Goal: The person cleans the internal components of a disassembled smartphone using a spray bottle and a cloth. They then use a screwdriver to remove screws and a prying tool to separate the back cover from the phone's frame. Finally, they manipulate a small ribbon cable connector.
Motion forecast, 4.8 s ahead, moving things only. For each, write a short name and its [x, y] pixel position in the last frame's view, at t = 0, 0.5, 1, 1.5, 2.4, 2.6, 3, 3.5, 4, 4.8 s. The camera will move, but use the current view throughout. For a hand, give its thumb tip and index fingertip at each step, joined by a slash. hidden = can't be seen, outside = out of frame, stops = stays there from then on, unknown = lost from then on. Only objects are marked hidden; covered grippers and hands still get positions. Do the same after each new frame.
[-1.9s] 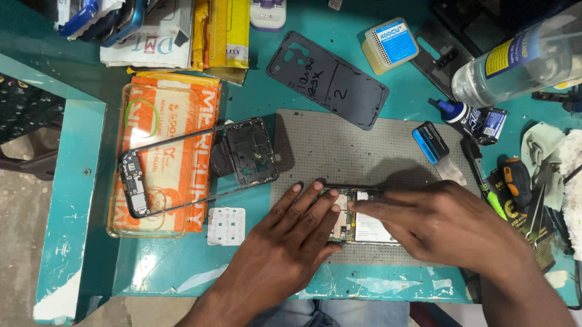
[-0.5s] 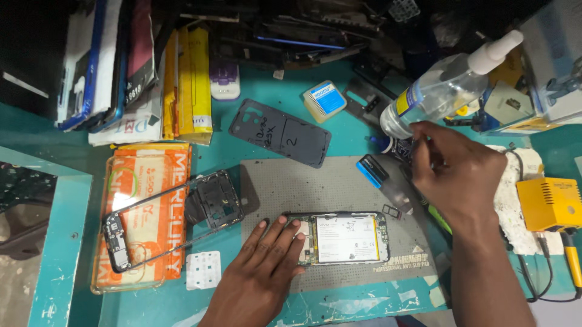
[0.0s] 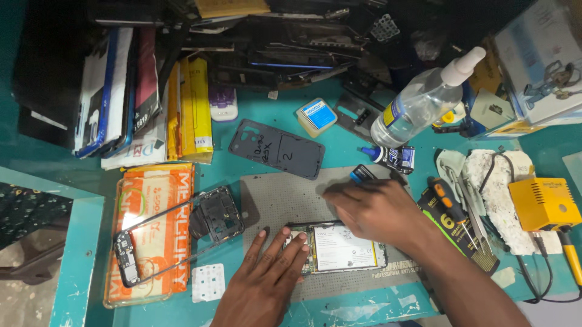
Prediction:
clear spray bottle: [420, 102] [420, 102] [420, 102] [420, 102] [412, 110] [415, 106] [421, 112] [473, 154] [470, 264] [393, 300]
opened smartphone with white battery: [336, 247] [337, 252] [333, 251] [315, 240] [321, 235] [322, 235] [325, 235] [342, 256] [338, 264] [329, 260]
left hand: [302, 280]/[302, 247] [295, 277]/[308, 249] [295, 273]/[302, 253] [302, 247]/[301, 237] [292, 242]/[293, 230] [294, 245]/[296, 230] [295, 250]/[297, 234] [319, 296]/[300, 250] [330, 299]/[309, 247] [287, 271]/[307, 231]
right hand: [340, 204]/[331, 196] [326, 231]/[316, 216] [361, 185]/[361, 178] [329, 226]/[326, 212] [414, 125]/[532, 54] [419, 127]/[514, 61] [429, 109]/[544, 72] [486, 159]/outside [533, 308]/[518, 188] [346, 319]/[346, 248]

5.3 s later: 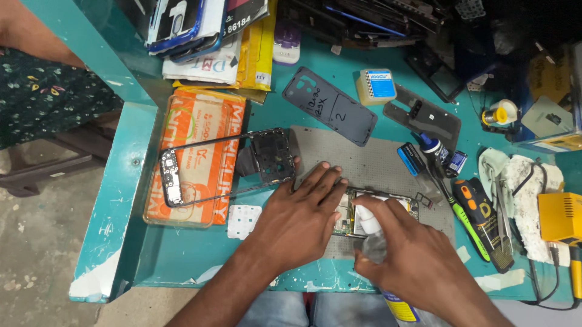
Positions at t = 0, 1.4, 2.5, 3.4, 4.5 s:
clear spray bottle: [387, 268] [382, 273] [400, 273] [407, 262] [405, 261]
left hand: [334, 217]/[339, 182] [346, 229]/[339, 181] [352, 247]/[346, 213] [360, 268]/[353, 218] [359, 269]/[352, 220]
right hand: [360, 258]/[357, 198] [350, 258]/[355, 198] [373, 263]/[384, 202] [376, 263]/[363, 205] [375, 254]/[364, 198]

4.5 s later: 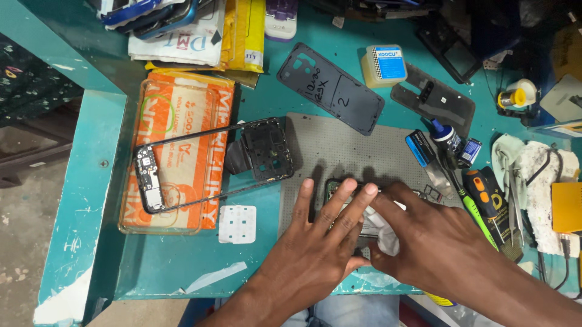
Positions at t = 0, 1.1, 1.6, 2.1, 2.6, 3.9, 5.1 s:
clear spray bottle: [411, 259] [405, 258] [407, 257] [448, 252] [575, 102] [537, 73] [529, 87]
opened smartphone with white battery: [369, 213] [370, 213] [370, 212] [379, 214] [380, 210] [388, 206] [380, 213]
green and black toothbrush: [467, 200] [467, 200] [467, 200] [467, 200] [467, 200] [467, 200] [435, 161]
left hand: [362, 269]/[355, 216] [365, 270]/[351, 219] [365, 270]/[356, 216] [364, 263]/[358, 217] [356, 248]/[358, 216] [352, 236]/[362, 210] [349, 241]/[362, 211]
right hand: [379, 252]/[368, 190] [376, 248]/[371, 189] [377, 249]/[370, 183] [409, 221]/[430, 160] outside [570, 53]/outside [382, 201]/[366, 189]

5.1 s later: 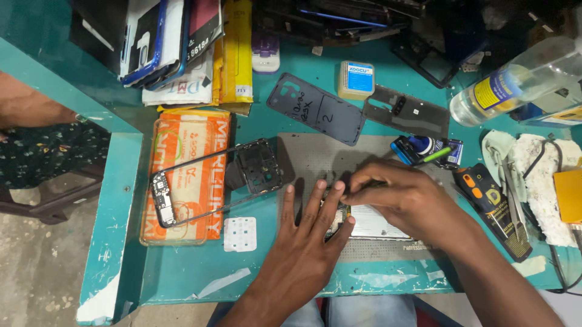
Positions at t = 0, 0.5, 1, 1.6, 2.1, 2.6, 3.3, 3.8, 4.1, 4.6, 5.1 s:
green and black toothbrush: [414, 165] [391, 144] [385, 151] [405, 144] hidden hidden hidden [473, 250] [452, 209] [439, 201] [441, 211]
left hand: [339, 246]/[348, 217] [332, 246]/[347, 218] [331, 248]/[346, 219] [330, 248]/[346, 220] [331, 250]/[347, 222] [338, 248]/[333, 187] [372, 289]/[354, 235] [374, 240]/[375, 206] [369, 238]/[362, 188] [366, 237]/[345, 174] [365, 236]/[338, 174]
right hand: [366, 207]/[346, 196] [372, 193]/[354, 195] [375, 205]/[353, 203] [375, 188]/[360, 186] [405, 195]/[399, 176] [416, 248]/[432, 204] [406, 214]/[419, 165] [424, 267]/[421, 248] [397, 253]/[393, 243] [386, 240]/[383, 234] [385, 235]/[382, 227]

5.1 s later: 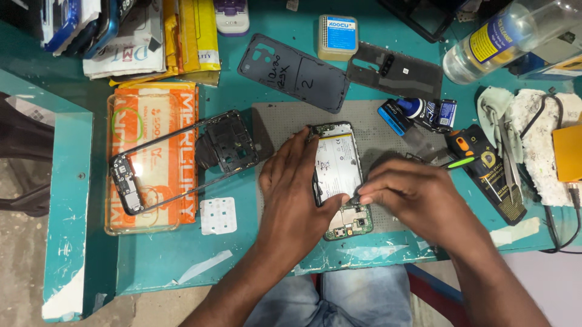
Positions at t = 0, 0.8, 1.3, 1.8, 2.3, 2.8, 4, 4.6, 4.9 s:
green and black toothbrush: [423, 173] [414, 178] [405, 193] [398, 202] [401, 201] [407, 202] [397, 207] stops
left hand: [342, 202]/[312, 138] [341, 202]/[311, 139] [339, 200]/[311, 139] [335, 198]/[308, 135] [339, 201]/[306, 136] [340, 203]/[305, 136] [316, 188]/[326, 160] [310, 190]/[326, 157] [311, 193]/[327, 157]
right hand: [363, 200]/[360, 192] [359, 208]/[353, 202] [351, 208]/[350, 200] [337, 215]/[348, 203] [342, 212]/[357, 205] [349, 206]/[372, 203] [336, 214]/[357, 208] [338, 216]/[363, 199] [334, 212]/[356, 196]

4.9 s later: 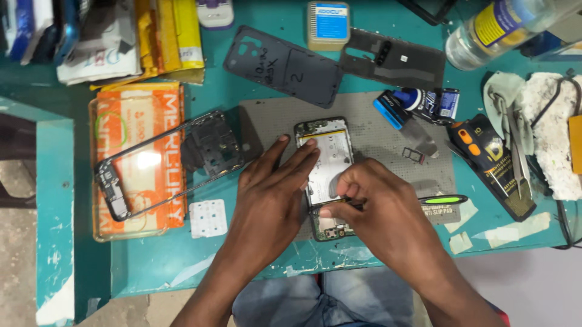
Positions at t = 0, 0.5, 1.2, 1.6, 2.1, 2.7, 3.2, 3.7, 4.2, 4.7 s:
opened smartphone with white battery: [328, 179] [329, 177] [324, 181] [327, 179] [328, 178] [326, 174] [324, 178] [335, 190] [312, 189] [312, 187]
green and black toothbrush: [391, 203] [395, 204] [424, 192] [423, 177] [423, 177] [423, 177] [423, 177] [423, 177] hidden hidden
left hand: [299, 191]/[314, 153] [295, 193]/[315, 152] [289, 197]/[306, 161] [304, 211]/[309, 158] [305, 208]/[308, 158] [303, 206]/[307, 157] [311, 203]/[303, 152] [327, 153]/[326, 79] [283, 219]/[263, 155] [274, 216]/[257, 156]
right hand: [322, 210]/[345, 193] [328, 211]/[348, 188] [397, 193]/[403, 185] [382, 204]/[360, 185] [368, 219]/[345, 203] [354, 226]/[343, 207] [368, 233]/[346, 209] [307, 258]/[301, 229] [316, 229]/[303, 189] [315, 226]/[303, 190]

